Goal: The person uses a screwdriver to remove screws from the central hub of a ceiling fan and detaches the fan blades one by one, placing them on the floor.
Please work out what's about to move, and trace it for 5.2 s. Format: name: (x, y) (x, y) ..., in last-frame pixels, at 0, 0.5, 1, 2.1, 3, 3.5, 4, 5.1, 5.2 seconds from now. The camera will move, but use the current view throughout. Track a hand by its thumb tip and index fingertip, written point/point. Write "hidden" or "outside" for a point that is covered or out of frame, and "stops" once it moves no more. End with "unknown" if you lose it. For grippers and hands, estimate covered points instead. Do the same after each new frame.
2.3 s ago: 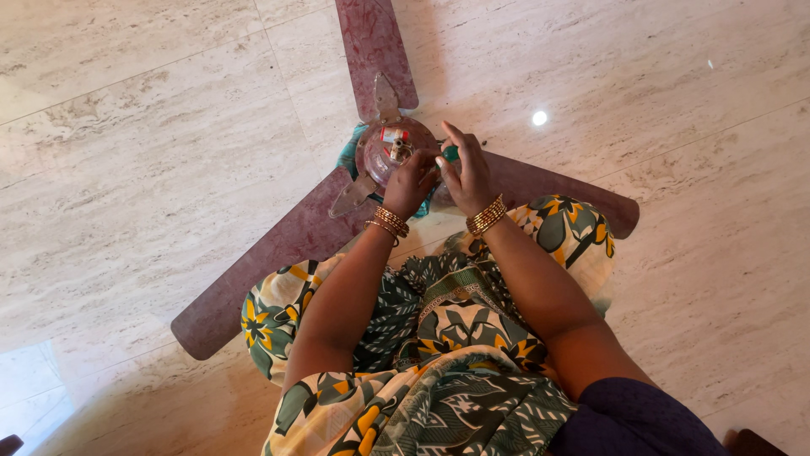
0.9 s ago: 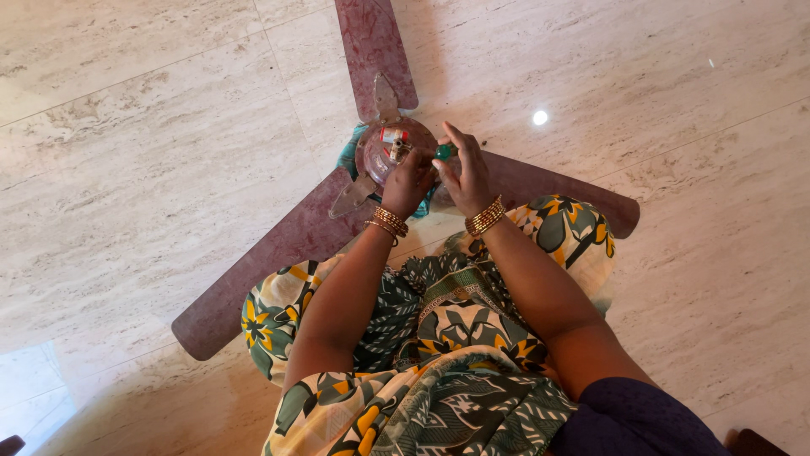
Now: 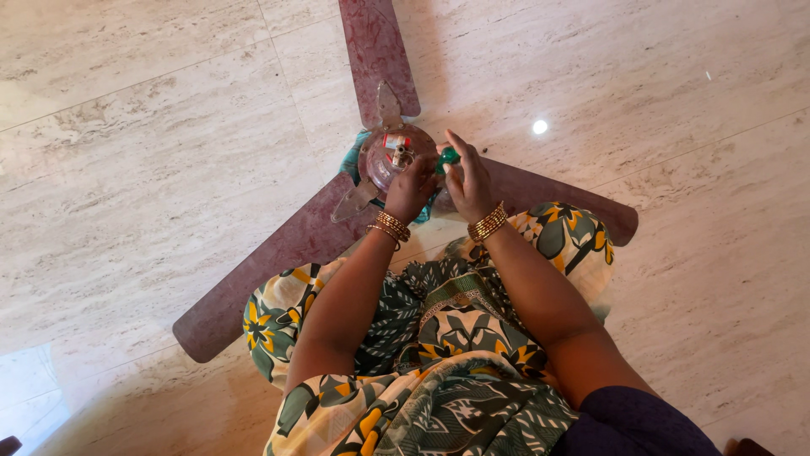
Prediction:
green-handled screwdriver: (447, 158) (443, 159) (440, 161) (442, 157) (417, 152) (401, 147) (383, 145) (366, 144) (364, 143)
small metal screw: hidden hidden hidden hidden hidden (443, 164) hidden (489, 153) (489, 153)
left hand: (436, 179)/(436, 160) (436, 177)/(434, 161) (434, 179)/(433, 161) (435, 178)/(432, 162) (424, 165)/(421, 147) (409, 153)/(406, 138) (388, 150)/(385, 134) (373, 148)/(371, 132) (371, 147)/(369, 130)
right hand: (444, 164)/(449, 129) (440, 166)/(442, 131) (435, 171)/(440, 136) (435, 168)/(444, 130) (451, 173)/(442, 156) (446, 165)/(442, 162) (537, 108)/(532, 108) (507, 128)/(506, 130) (495, 130)/(497, 127)

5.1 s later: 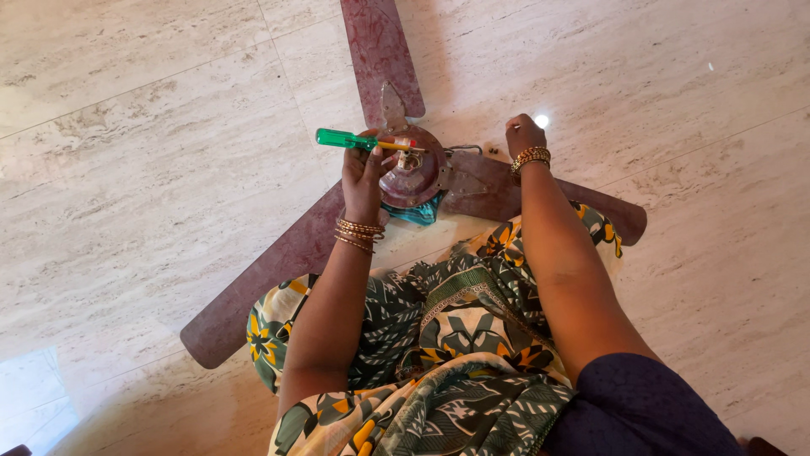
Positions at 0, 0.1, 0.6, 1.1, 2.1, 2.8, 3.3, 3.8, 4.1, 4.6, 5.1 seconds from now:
green-handled screwdriver: (368, 143) (366, 142) (334, 149) (351, 166) stops
maroon fan blade: (554, 199) (554, 199) (543, 194) (541, 193) (654, 59) (573, 101) (553, 105) (553, 97) (554, 95) (565, 93) (573, 92)
left hand: (375, 147)/(373, 131) (374, 146)/(372, 129) (343, 154)/(341, 138) (359, 169)/(357, 155) (360, 169)/(359, 156) (355, 171)/(354, 158) stops
right hand: (511, 126)/(510, 129) (498, 128)/(501, 126) (438, 203)/(442, 140) (444, 194)/(446, 145) (569, 175)/(553, 159) (542, 218)/(522, 208) (557, 190)/(526, 212) (554, 193)/(535, 203) (562, 197)/(544, 203) (553, 211)/(544, 185) (561, 178)/(599, 138)

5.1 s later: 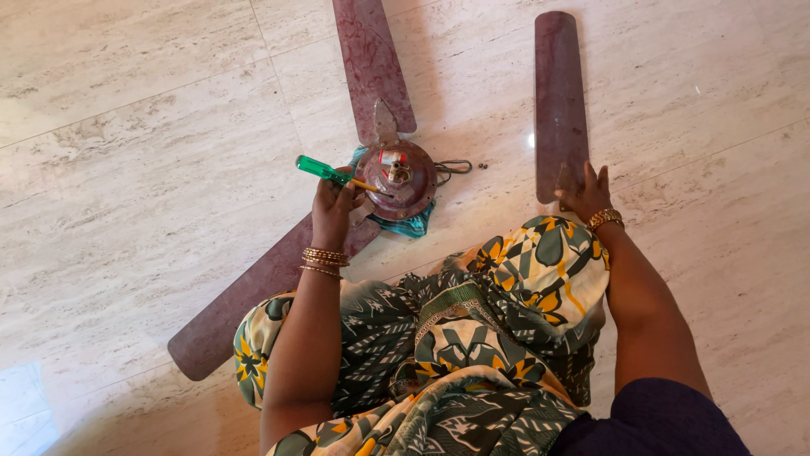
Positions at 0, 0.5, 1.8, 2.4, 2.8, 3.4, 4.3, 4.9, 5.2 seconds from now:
green-handled screwdriver: (342, 179) (342, 176) (298, 166) (371, 175) (377, 176) (380, 174) (389, 182) stops
maroon fan blade: (561, 111) (551, 108) (537, 88) (535, 103) stops
left hand: (349, 183)/(347, 171) (349, 181)/(348, 168) (309, 175)/(303, 156) (376, 191)/(377, 174) (377, 191)/(377, 175) (378, 191)/(373, 168) (377, 187)/(380, 174) stops
right hand: (551, 193)/(587, 155) (545, 205)/(546, 164) (513, 176)/(509, 146) (421, 197)/(414, 177) (412, 205)/(406, 186) (411, 207)/(403, 186) (382, 192)/(381, 170) (377, 191)/(383, 172) (383, 188)/(374, 162)

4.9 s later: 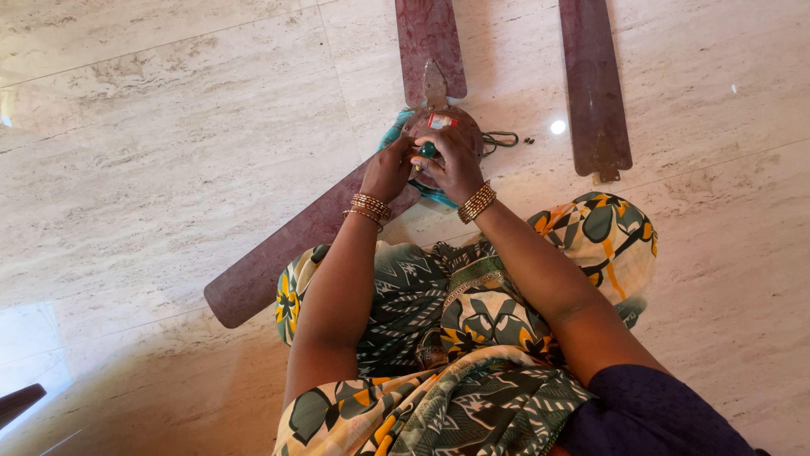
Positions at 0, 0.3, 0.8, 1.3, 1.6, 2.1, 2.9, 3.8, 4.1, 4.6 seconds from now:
green-handled screwdriver: (427, 151) (422, 147) (439, 150) (437, 155) (440, 157) (443, 155) (447, 157) (442, 158) stops
left hand: (411, 154)/(415, 142) (410, 154)/(414, 138) (427, 166)/(430, 148) (431, 170)/(434, 151) (431, 171)/(432, 152) stops
right hand: (412, 160)/(421, 141) (419, 157)/(412, 129) (428, 160)/(433, 129) (436, 167)/(435, 144) (442, 164)/(437, 141) (442, 162)/(445, 136) (442, 163)/(444, 134) (438, 165)/(442, 138) (438, 165)/(443, 137) (437, 168)/(438, 143)

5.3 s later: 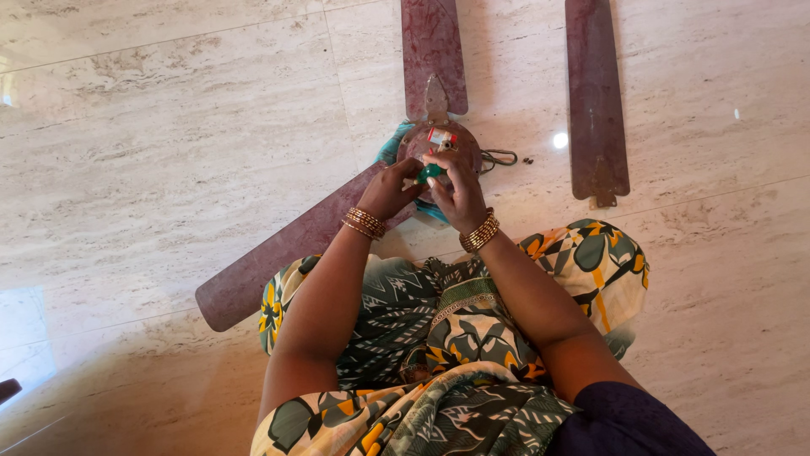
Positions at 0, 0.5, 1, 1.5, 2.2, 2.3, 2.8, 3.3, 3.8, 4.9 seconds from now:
green-handled screwdriver: (430, 172) (430, 170) (431, 172) (430, 172) (433, 174) (431, 174) (428, 173) (431, 178) (431, 174) (416, 153)
left hand: (424, 188)/(421, 172) (422, 187)/(423, 169) (425, 188)/(422, 170) (425, 188)/(422, 171) (425, 187)/(423, 169) (424, 188)/(425, 168) (424, 188)/(423, 171) (425, 191)/(423, 172) (422, 188)/(421, 169) (412, 168)/(408, 149)
right hand: (429, 178)/(429, 156) (435, 178)/(432, 150) (426, 178)/(433, 152) (433, 176)/(429, 154) (426, 179)/(429, 155) (427, 180)/(425, 156) (425, 185)/(431, 158) (423, 180)/(433, 160) (430, 177)/(424, 155) (411, 157)/(411, 133)

